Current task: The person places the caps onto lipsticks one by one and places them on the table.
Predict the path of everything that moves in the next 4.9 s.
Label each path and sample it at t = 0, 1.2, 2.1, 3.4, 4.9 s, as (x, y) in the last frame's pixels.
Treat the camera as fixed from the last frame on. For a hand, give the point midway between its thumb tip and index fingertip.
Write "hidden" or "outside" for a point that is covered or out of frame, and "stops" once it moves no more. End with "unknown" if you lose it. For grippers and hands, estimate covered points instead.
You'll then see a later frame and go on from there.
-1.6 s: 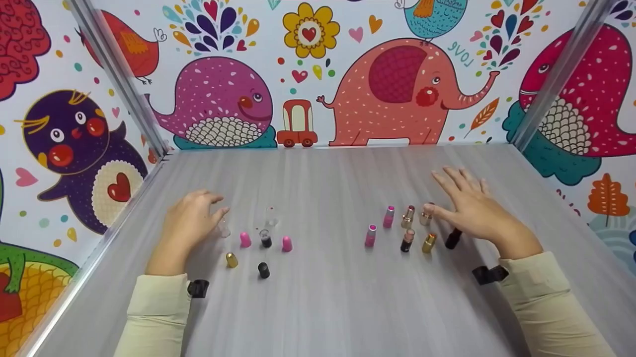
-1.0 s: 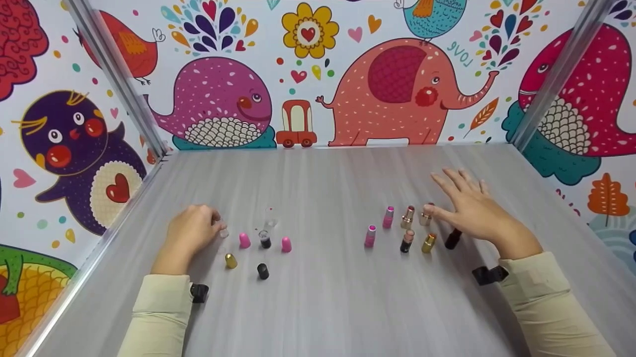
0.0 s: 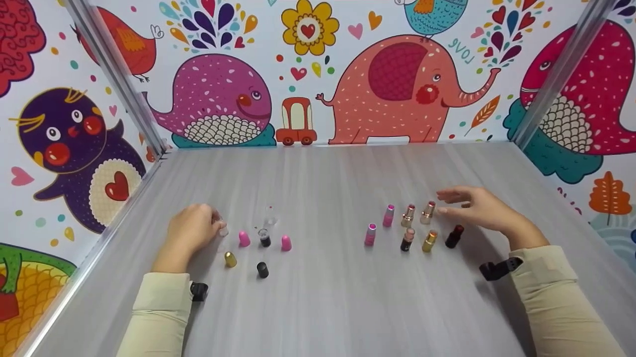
clear lipstick cap: (223, 229) (223, 229) (222, 229) (213, 215) (242, 196)
rose-gold lipstick: (427, 213) (430, 214) (436, 212) stops
left hand: (220, 228) (220, 227) (220, 228) (214, 211) (241, 198)
right hand: (436, 207) (429, 223) (433, 224) stops

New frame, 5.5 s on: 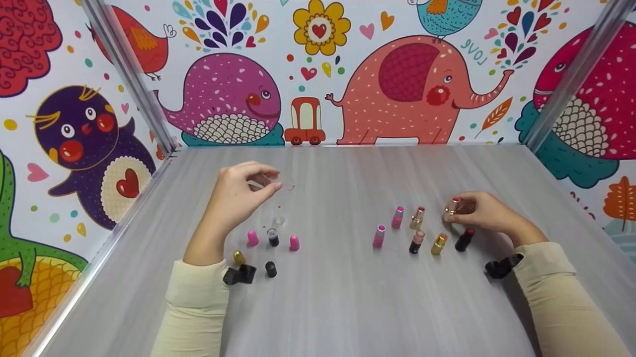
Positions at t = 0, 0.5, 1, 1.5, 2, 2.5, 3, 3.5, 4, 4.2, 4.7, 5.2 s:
clear lipstick cap: (283, 183) (302, 182) (301, 182) (302, 182) (304, 183) (306, 184) (309, 186) (313, 189) (317, 190) (319, 190) (320, 193) (325, 197)
rose-gold lipstick: (451, 209) (456, 203) (466, 187) (469, 177) (462, 180) (437, 187) (414, 190) (387, 190) (367, 195) (362, 198) (351, 198) (352, 200)
left hand: (281, 184) (298, 184) (296, 183) (297, 183) (299, 184) (303, 186) (306, 187) (310, 191) (313, 194) (314, 194) (317, 197) (322, 200)
right hand: (446, 219) (451, 214) (462, 199) (467, 191) (459, 192) (437, 199) (415, 202) (391, 203) (371, 209) (365, 211) (355, 210) (353, 211)

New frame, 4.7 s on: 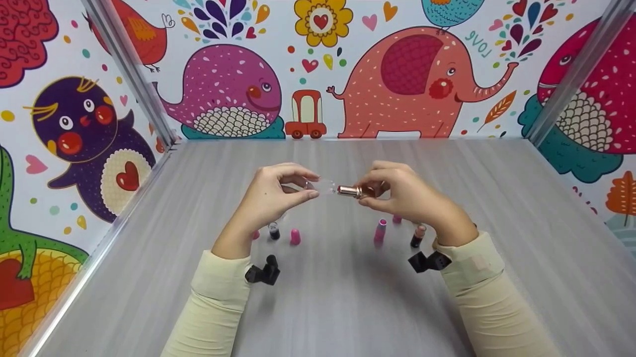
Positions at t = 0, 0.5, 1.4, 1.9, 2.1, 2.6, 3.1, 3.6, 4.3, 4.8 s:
clear lipstick cap: (322, 186) (326, 190) (333, 194) (335, 195) (335, 195) (337, 195) (339, 192) (331, 185) (311, 176) (290, 168)
rose-gold lipstick: (353, 191) (353, 193) (350, 197) (348, 197) (349, 197) (350, 197) (352, 194) (346, 188) (325, 179) (304, 171)
left hand: (318, 190) (323, 194) (330, 199) (332, 199) (333, 199) (337, 200) (338, 197) (329, 189) (309, 177) (290, 168)
right hand: (357, 204) (355, 204) (348, 208) (346, 208) (347, 208) (348, 209) (349, 206) (354, 198) (372, 186) (380, 182)

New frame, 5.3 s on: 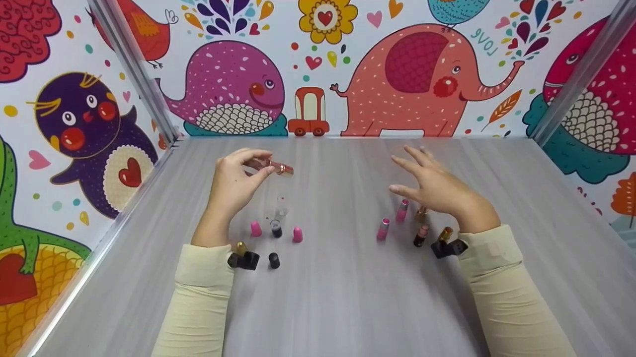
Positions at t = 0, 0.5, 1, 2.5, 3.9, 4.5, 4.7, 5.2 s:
clear lipstick cap: (272, 165) (256, 172) (249, 181) (251, 196) hidden (249, 191) stops
rose-gold lipstick: (284, 169) (266, 177) (257, 188) (255, 206) hidden hidden hidden hidden
left hand: (273, 165) (257, 171) (253, 182) (253, 196) (287, 206) stops
right hand: (391, 179) (402, 175) (406, 178) (409, 188) unknown

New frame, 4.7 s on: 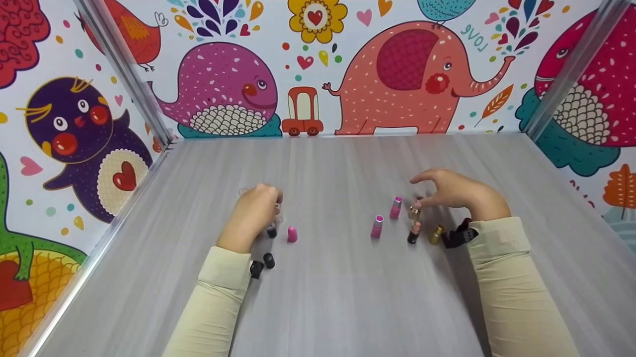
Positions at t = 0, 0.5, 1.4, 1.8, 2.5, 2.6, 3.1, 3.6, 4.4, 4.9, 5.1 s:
clear lipstick cap: (277, 211) (279, 213) (279, 214) (280, 213) (279, 213) (279, 213) (279, 213) (280, 213) (277, 200) (279, 193) (283, 190)
rose-gold lipstick: (414, 208) (416, 206) (421, 210) (421, 206) (422, 204) (423, 203) (425, 193) (421, 181) (421, 178) (416, 176) (415, 175)
left hand: (280, 210) (279, 210) (280, 210) (280, 210) (279, 210) (279, 210) (279, 210) (279, 211) (282, 198) (282, 193) (285, 191)
right hand: (411, 201) (414, 218) (420, 219) (420, 216) (421, 215) (422, 214) (421, 204) (417, 195) (418, 189) (413, 187) (411, 187)

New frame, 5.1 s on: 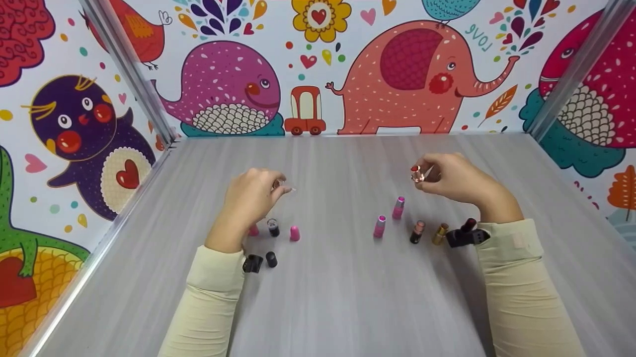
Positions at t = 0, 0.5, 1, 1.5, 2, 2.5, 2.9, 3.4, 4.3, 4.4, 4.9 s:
clear lipstick cap: (286, 189) (288, 188) (295, 187) (303, 187) (306, 187) (309, 189) (311, 189) (318, 189) (328, 193) (331, 195) (337, 199)
rose-gold lipstick: (418, 175) (415, 175) (408, 175) (403, 178) (398, 181) (392, 186) (388, 188) (382, 192) (365, 203) stops
left hand: (288, 190) (290, 189) (296, 189) (301, 191) (306, 189) (309, 193) (310, 193) (315, 193) (326, 199) (328, 201) (335, 205)
right hand: (415, 187) (413, 187) (408, 188) (405, 191) (400, 193) (393, 196) (389, 199) (384, 201) (367, 214) (365, 215) (363, 217)

